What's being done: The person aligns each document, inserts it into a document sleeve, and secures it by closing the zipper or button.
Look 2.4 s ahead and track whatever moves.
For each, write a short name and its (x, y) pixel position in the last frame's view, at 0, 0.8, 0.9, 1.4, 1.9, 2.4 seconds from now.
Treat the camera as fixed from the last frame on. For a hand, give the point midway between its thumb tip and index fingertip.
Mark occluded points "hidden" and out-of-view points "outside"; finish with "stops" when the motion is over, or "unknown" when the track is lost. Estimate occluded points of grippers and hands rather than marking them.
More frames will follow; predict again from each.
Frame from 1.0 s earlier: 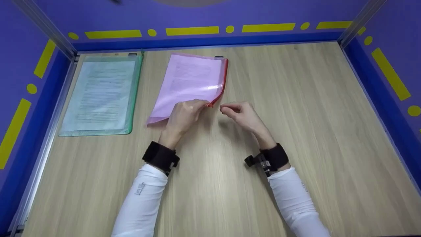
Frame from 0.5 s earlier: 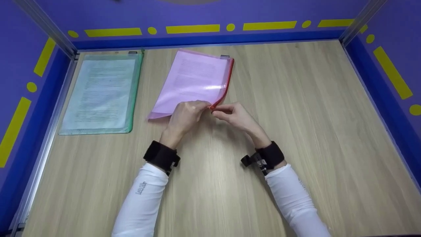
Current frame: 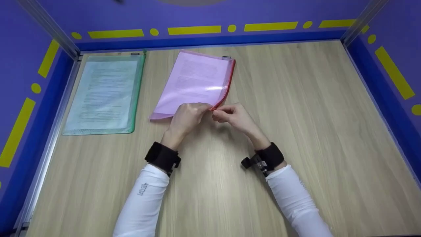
pink document sleeve with red zipper: (197, 82) (198, 84) (198, 85) (204, 84) (209, 83) (217, 84)
right hand: (216, 116) (226, 112) (227, 111) (233, 108) (238, 105) (249, 102)

